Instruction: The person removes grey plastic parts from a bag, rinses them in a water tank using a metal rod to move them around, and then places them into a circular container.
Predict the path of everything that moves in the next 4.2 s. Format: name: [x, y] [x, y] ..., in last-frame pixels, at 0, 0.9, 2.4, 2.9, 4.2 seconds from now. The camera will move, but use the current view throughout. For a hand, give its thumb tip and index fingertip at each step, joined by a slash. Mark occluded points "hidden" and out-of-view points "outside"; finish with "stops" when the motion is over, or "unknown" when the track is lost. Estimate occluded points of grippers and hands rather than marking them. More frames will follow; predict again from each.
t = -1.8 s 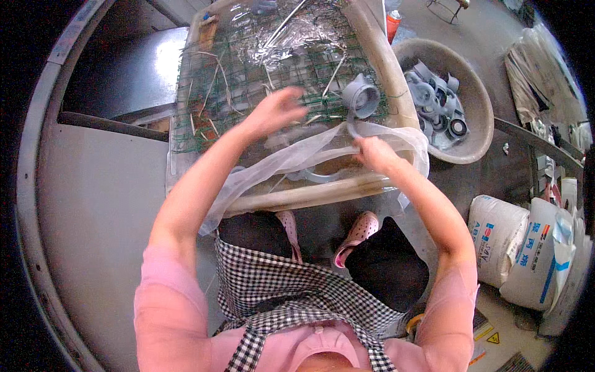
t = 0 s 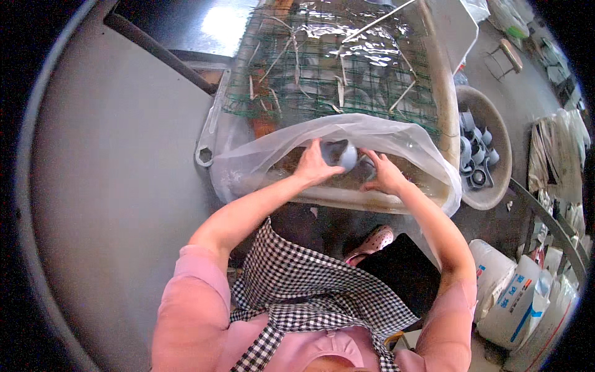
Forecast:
grey plastic part with handle: [339, 154] [436, 118] hidden hidden hidden
grey plastic part with handle: [366, 168] [385, 165] hidden hidden hidden
left hand: [340, 168]/[319, 137] [294, 149]/[291, 136] [291, 140]/[274, 123] [299, 137]/[285, 126] [340, 167]/[339, 153]
right hand: [363, 186]/[368, 152] [412, 153]/[415, 158] [319, 153]/[324, 143] [322, 144]/[326, 137] [377, 178]/[374, 169]

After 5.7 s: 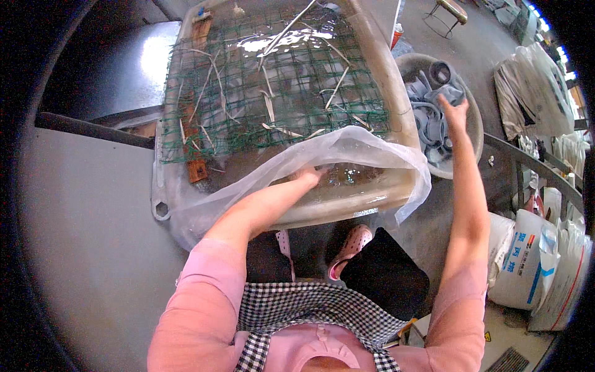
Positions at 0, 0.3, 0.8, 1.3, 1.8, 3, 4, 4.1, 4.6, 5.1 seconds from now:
white mesh bag: [311, 152] [311, 152] [311, 152] [311, 152] [311, 152] [267, 167] [274, 164] stops
grey plastic part with handle: [449, 96] [458, 113] hidden hidden hidden hidden hidden hidden hidden hidden
grey plastic part with handle: hidden hidden hidden [317, 176] [314, 183] [346, 152] hidden hidden hidden hidden
left hand: [326, 171]/[309, 161] [316, 169]/[309, 162] [290, 157]/[283, 152] [293, 157]/[286, 153] [295, 163]/[291, 161] [263, 196]/[256, 189] [249, 175]/[238, 163] [249, 180]/[236, 165] [243, 172]/[233, 155] [258, 162]/[252, 162]
right hand: [439, 95]/[454, 96] [348, 190]/[344, 180] [326, 150]/[332, 143] [332, 157]/[334, 150] [328, 180]/[339, 151] [376, 158]/[379, 142] [260, 195]/[258, 174] [255, 188]/[254, 166] [287, 170]/[284, 159] [279, 197]/[272, 180]

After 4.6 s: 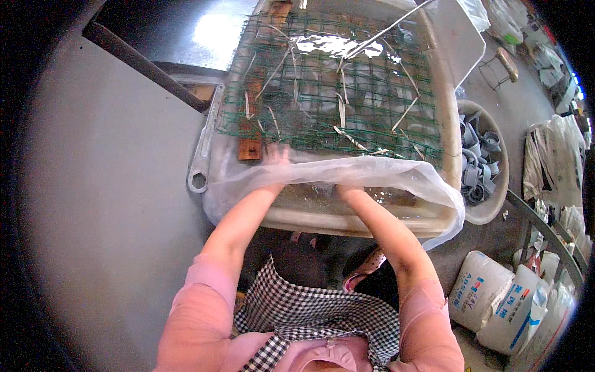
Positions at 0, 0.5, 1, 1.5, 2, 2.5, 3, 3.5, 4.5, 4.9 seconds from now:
white mesh bag: [333, 170] [333, 170] [333, 170] [333, 170] [333, 170] [333, 170] [333, 170] [333, 170] [361, 189] [349, 189]
grey plastic part with handle: hidden hidden [333, 189] [332, 193] [344, 199] [379, 194] [402, 195] [512, 127] hidden hidden
grey plastic part with handle: hidden [381, 193] [381, 193] hidden hidden hidden [444, 222] [503, 148] hidden hidden
left hand: [290, 165]/[284, 146] [303, 159]/[297, 158] [303, 155]/[298, 155] [296, 169]/[297, 162] [327, 216]/[338, 195] [365, 207]/[363, 174] [352, 207]/[352, 163] [330, 204]/[348, 177] [281, 205]/[290, 187] [286, 211]/[288, 199]
right hand: [334, 176]/[333, 165] [322, 200]/[318, 182] [343, 196]/[341, 177] [346, 193]/[335, 180] [361, 199]/[356, 191] [404, 201]/[403, 181] [444, 196]/[455, 175] [501, 161]/[500, 167] [354, 187]/[351, 176] [342, 192]/[340, 178]

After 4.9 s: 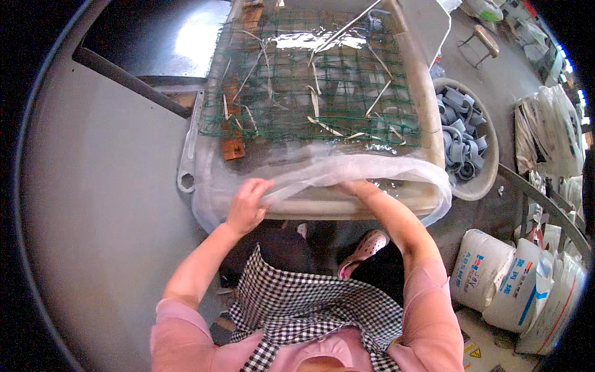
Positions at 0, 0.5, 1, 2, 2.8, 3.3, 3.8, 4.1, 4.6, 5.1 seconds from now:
white mesh bag: [324, 171] [315, 157] [320, 164] [320, 164] [310, 175] [307, 181] [311, 186] [349, 180] [354, 191] [378, 179]
brown wooden plank: [233, 88] [233, 88] [233, 88] [233, 88] [233, 88] [233, 88] [233, 88] [237, 77] [234, 96] [240, 99]
left hand: [269, 200]/[270, 189] [288, 180]/[275, 163] [267, 168]/[260, 164] [249, 178]/[242, 172] [237, 185]/[235, 182] [234, 215]/[241, 214] [237, 216]/[225, 229] [247, 151]/[223, 146] [241, 187]/[221, 176] [350, 185]/[361, 151]
right hand: [326, 179]/[322, 166] [329, 168]/[329, 153] [333, 164]/[333, 153] [288, 174]/[290, 165] [298, 174]/[298, 164] [287, 178]/[289, 168] [372, 222]/[359, 208] [407, 186]/[398, 160] [421, 214]/[428, 213] [393, 192]/[397, 184]

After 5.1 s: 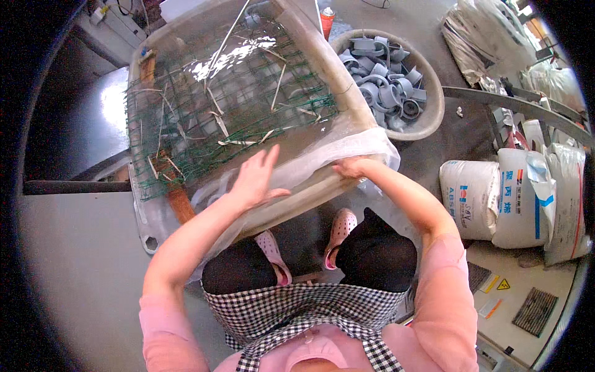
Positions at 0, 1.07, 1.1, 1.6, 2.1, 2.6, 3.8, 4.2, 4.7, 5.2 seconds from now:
white mesh bag: [297, 167] [296, 142] [297, 142] [287, 147] [287, 147] [273, 169] [255, 173] [248, 172] [250, 172] [248, 178]
grey plastic part with handle: hidden [322, 161] [323, 161] [319, 160] [306, 166] [352, 120] hidden hidden hidden hidden
left hand: [279, 185]/[271, 148] [290, 150]/[287, 136] [291, 147]/[288, 133] [311, 159]/[303, 172] [297, 173]/[295, 165] [253, 204]/[242, 176] [218, 200]/[221, 196] [209, 204]/[213, 201] [220, 212]/[224, 208] [230, 219]/[234, 216]
right hand: [335, 168]/[337, 158] [333, 156]/[336, 155] [332, 154]/[336, 155] [326, 144]/[325, 144] [315, 162]/[322, 149] [369, 108]/[361, 111] [334, 184]/[330, 181] [311, 171]/[308, 165] [298, 152]/[299, 139] [287, 171]/[284, 167]

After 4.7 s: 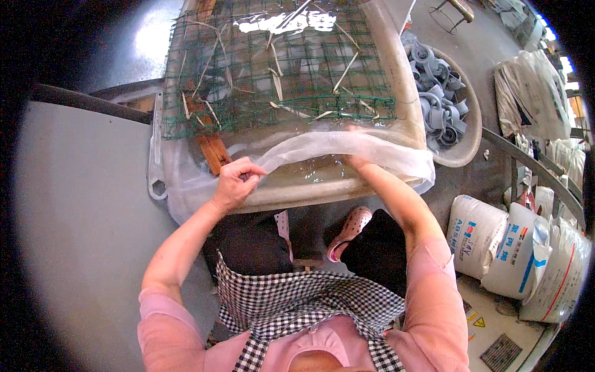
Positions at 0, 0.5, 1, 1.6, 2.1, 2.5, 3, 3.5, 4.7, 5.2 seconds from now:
white mesh bag: [309, 145] [300, 150] [293, 154] [297, 138] [296, 150] [290, 176] [302, 178] [309, 182] [275, 193] [275, 193]
green wire grid: [276, 71] [276, 71] [276, 71] [276, 71] [276, 71] [276, 71] [276, 71] [276, 71] [268, 72] [269, 88]
brown wooden plank: [196, 96] [196, 96] [196, 96] [196, 96] [196, 96] [196, 96] [198, 95] [195, 95] [188, 102] [190, 106]
left hand: [256, 176]/[262, 173] [263, 186]/[269, 185] [274, 201]/[280, 188] [279, 164]/[277, 158] [268, 193]/[265, 180] [232, 217]/[234, 209] [229, 163]/[212, 160] [215, 178]/[188, 166] [212, 177]/[181, 167] [210, 179]/[187, 177]
right hand: [343, 139]/[347, 127] [325, 154]/[322, 148] [323, 146]/[320, 137] [317, 154]/[320, 151] [291, 165]/[291, 160] [372, 176]/[358, 164] [412, 202]/[403, 183] [407, 165]/[414, 150] [336, 123]/[321, 91] [370, 140]/[350, 104]

